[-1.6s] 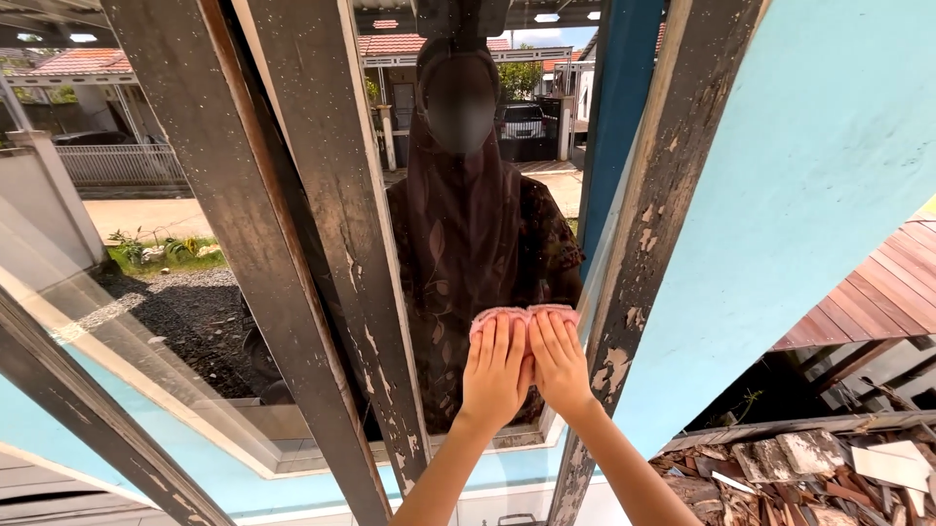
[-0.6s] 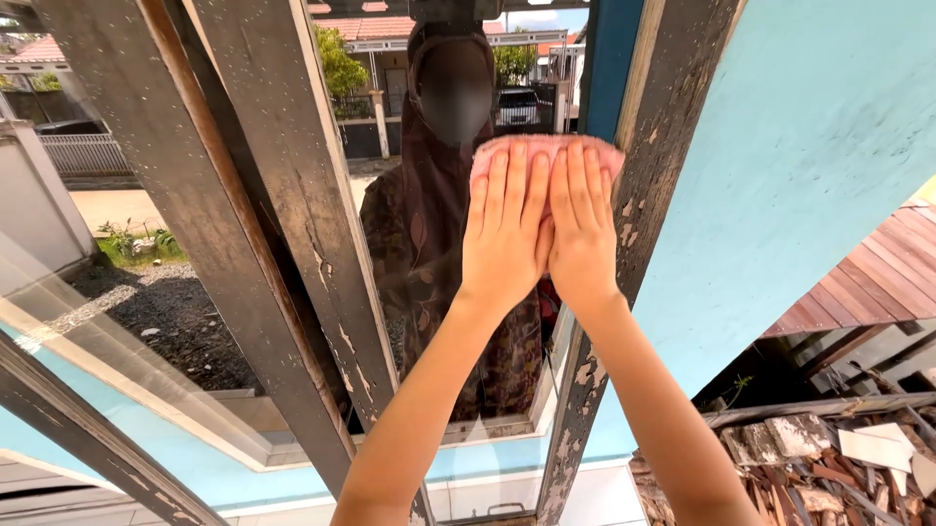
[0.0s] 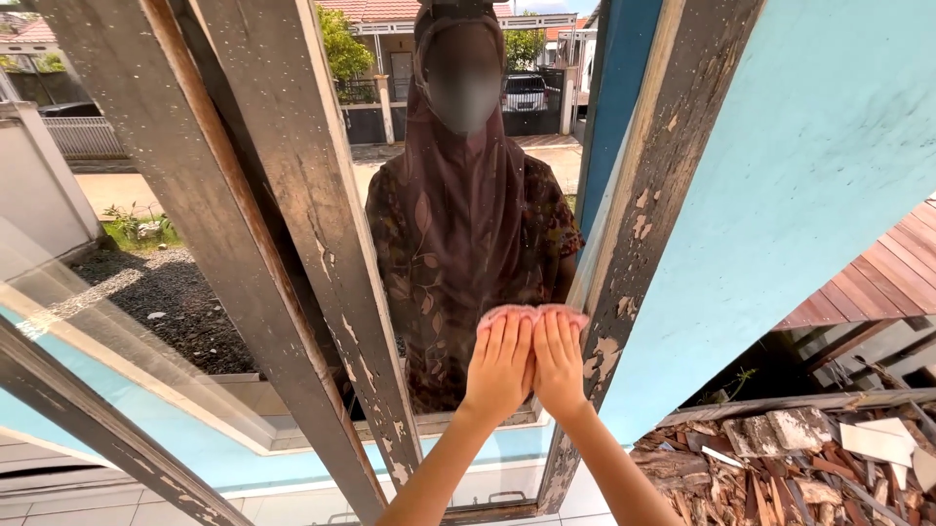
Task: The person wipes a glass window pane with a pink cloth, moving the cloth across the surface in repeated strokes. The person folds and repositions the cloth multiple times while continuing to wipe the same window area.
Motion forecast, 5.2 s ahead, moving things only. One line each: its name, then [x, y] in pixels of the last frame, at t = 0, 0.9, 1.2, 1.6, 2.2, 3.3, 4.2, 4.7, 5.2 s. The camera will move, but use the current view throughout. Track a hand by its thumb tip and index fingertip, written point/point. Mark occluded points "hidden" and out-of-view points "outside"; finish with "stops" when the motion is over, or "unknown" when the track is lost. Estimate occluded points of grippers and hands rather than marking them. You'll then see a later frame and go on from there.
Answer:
pink cloth: [532, 324] [500, 157] [479, 215] [467, 330] [430, 174] [437, 329] [546, 164] [540, 279] [536, 305]
left hand: [532, 354]/[531, 316] [506, 185]/[488, 122] [485, 257]/[468, 206] [475, 358]/[459, 323] [431, 188]/[408, 129] [454, 355]/[429, 320] [552, 191]/[550, 133] [539, 310]/[548, 270] [527, 335]/[536, 297]
right hand: [539, 347]/[536, 318] [508, 178]/[510, 125] [488, 253]/[481, 210] [480, 357]/[467, 328] [438, 186]/[428, 139] [454, 357]/[429, 329] [553, 187]/[559, 142] [544, 308]/[547, 276] [537, 335]/[538, 301]

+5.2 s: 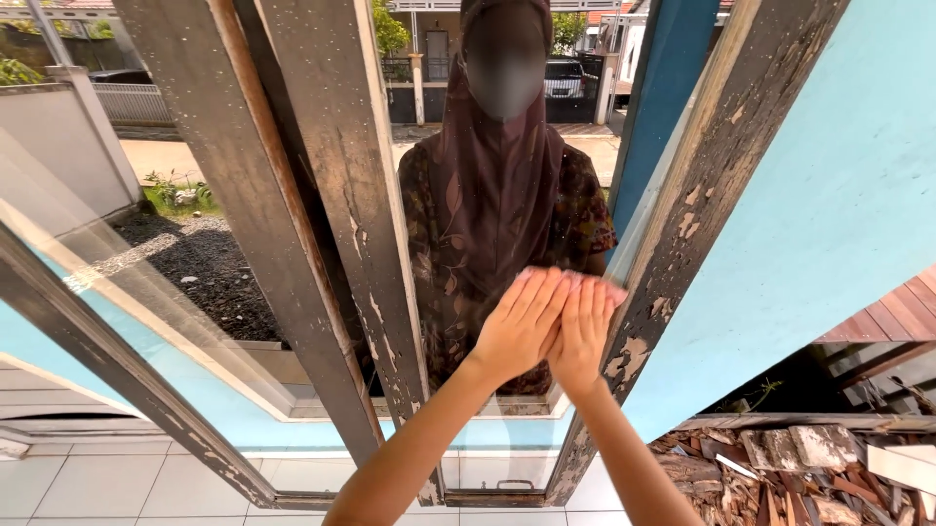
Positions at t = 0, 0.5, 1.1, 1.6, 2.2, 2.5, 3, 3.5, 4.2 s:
pink cloth: [570, 289] [537, 170] [459, 186] [464, 295] [477, 199] [535, 134] [547, 254] [571, 226] [581, 224]
left hand: [560, 319]/[573, 280] [537, 198]/[519, 136] [453, 230]/[436, 182] [480, 326]/[448, 294] [502, 230]/[466, 183] [553, 163]/[535, 96] [550, 290]/[548, 247] [572, 254]/[571, 206] [583, 260]/[588, 211]
right hand: [568, 321]/[572, 286] [546, 192]/[542, 139] [468, 223]/[444, 177] [477, 325]/[449, 297] [495, 220]/[468, 184] [553, 154]/[540, 96] [560, 287]/[556, 251] [587, 252]/[575, 211] [588, 256]/[594, 219]

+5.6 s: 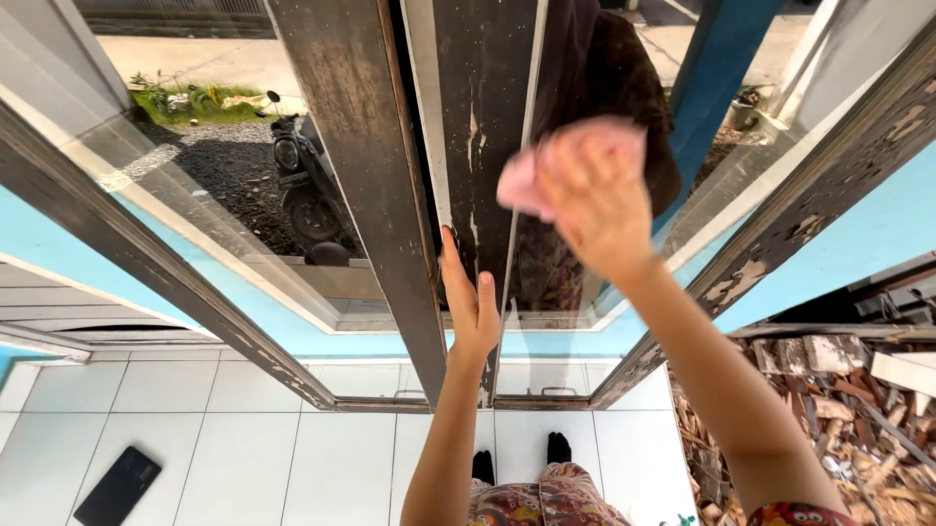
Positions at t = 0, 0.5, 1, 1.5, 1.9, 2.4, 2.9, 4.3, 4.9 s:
pink cloth: [570, 168] [549, 323] [742, 91] [582, 298] [727, 180] [552, 260] [634, 302] [717, 178] [592, 357]
left hand: [482, 273]/[444, 232] [508, 266]/[451, 224] [506, 262]/[448, 223] [512, 253]/[452, 211] [511, 256]/[455, 210] [498, 261]/[449, 211] [511, 256]/[459, 209] [518, 261]/[460, 213] [529, 346]/[502, 316]
right hand: [564, 177]/[545, 143] [559, 350]/[537, 326] [720, 132]/[715, 77] [563, 305]/[553, 306] [752, 207]/[739, 171] [549, 249]/[523, 234] [669, 333]/[620, 330] [711, 199]/[699, 170] [601, 356]/[582, 351]

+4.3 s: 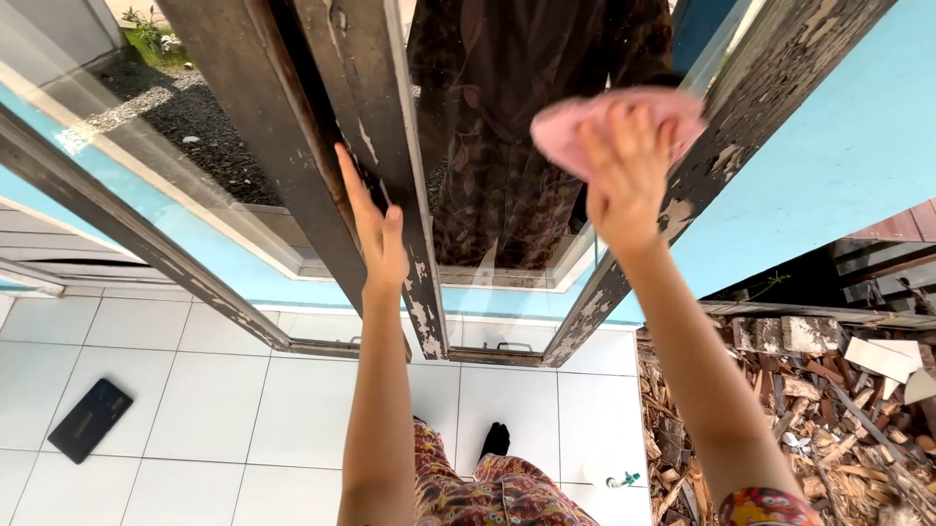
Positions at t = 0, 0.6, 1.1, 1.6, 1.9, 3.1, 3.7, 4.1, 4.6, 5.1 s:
pink cloth: [614, 131] [513, 315] [540, 123] [462, 280] [471, 320] [572, 252] [556, 258] [531, 305] [552, 349] [566, 349]
left hand: [392, 205]/[340, 152] [436, 298]/[408, 266] [397, 297]/[384, 268] [391, 298]/[373, 268] [394, 296]/[380, 268] [411, 287]/[388, 265] [413, 285]/[386, 265] [429, 292]/[396, 271] [502, 322]/[499, 305] [557, 342]/[557, 333]
right hand: [613, 154]/[591, 121] [522, 314]/[504, 308] [541, 154]/[526, 119] [450, 296]/[435, 280] [456, 332]/[460, 343] [567, 262]/[549, 274] [548, 272]/[534, 251] [536, 319]/[521, 299] [567, 351]/[553, 332] [581, 342]/[579, 322]

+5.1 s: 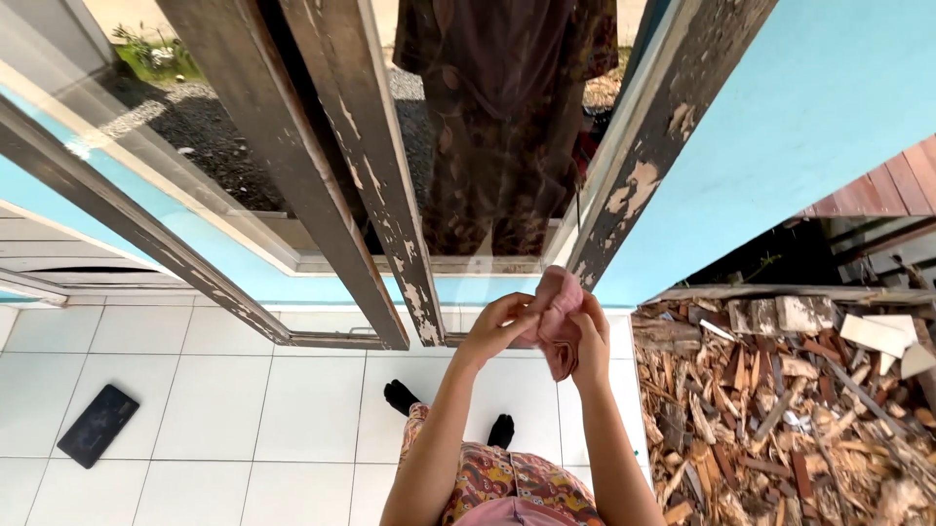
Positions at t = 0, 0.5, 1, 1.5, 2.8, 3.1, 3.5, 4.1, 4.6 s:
pink cloth: [554, 319] [537, 297] [461, 251] [375, 57] [594, 66] [576, 48] outside [552, 87] [471, 111]
left hand: [544, 310]/[545, 303] [496, 271]/[520, 261] [455, 258]/[464, 238] [424, 77]/[374, 52] [633, 135]/[670, 47] [584, 93]/[621, 21] outside [541, 126]/[571, 57] [516, 139]/[490, 79]
right hand: [569, 312]/[567, 293] [562, 299]/[571, 280] [607, 230]/[607, 211] [722, 136]/[750, 111] [735, 100]/[721, 88] [736, 103]/[744, 90] [735, 114]/[737, 93] [737, 105]/[714, 92] [727, 103]/[728, 81]

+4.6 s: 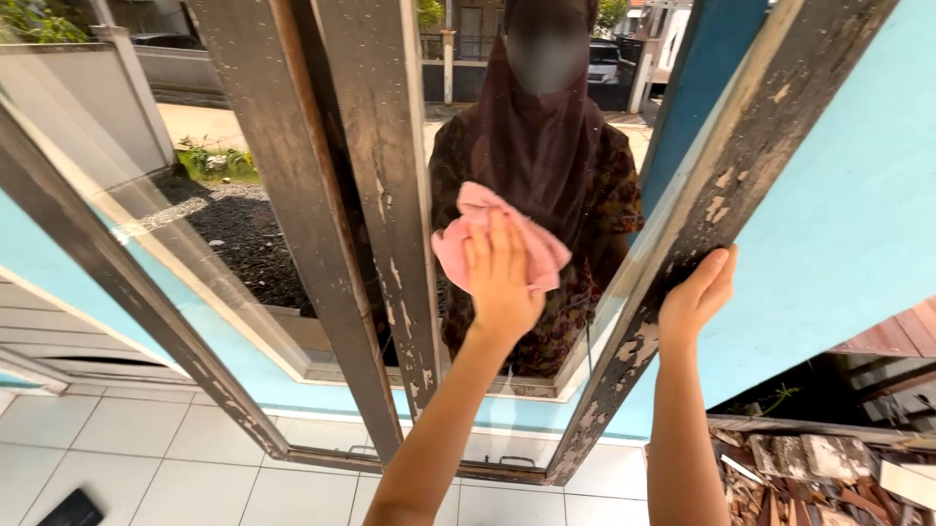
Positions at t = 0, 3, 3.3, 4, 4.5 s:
pink cloth: [500, 244] [490, 332] [633, 103] [601, 227] [572, 271]
left hand: [538, 268]/[518, 221] [398, 306]/[380, 274] stops
right hand: [725, 254]/[724, 233] [460, 367]/[455, 346] [595, 152]/[605, 88] [571, 221]/[579, 214] [579, 284]/[564, 258]

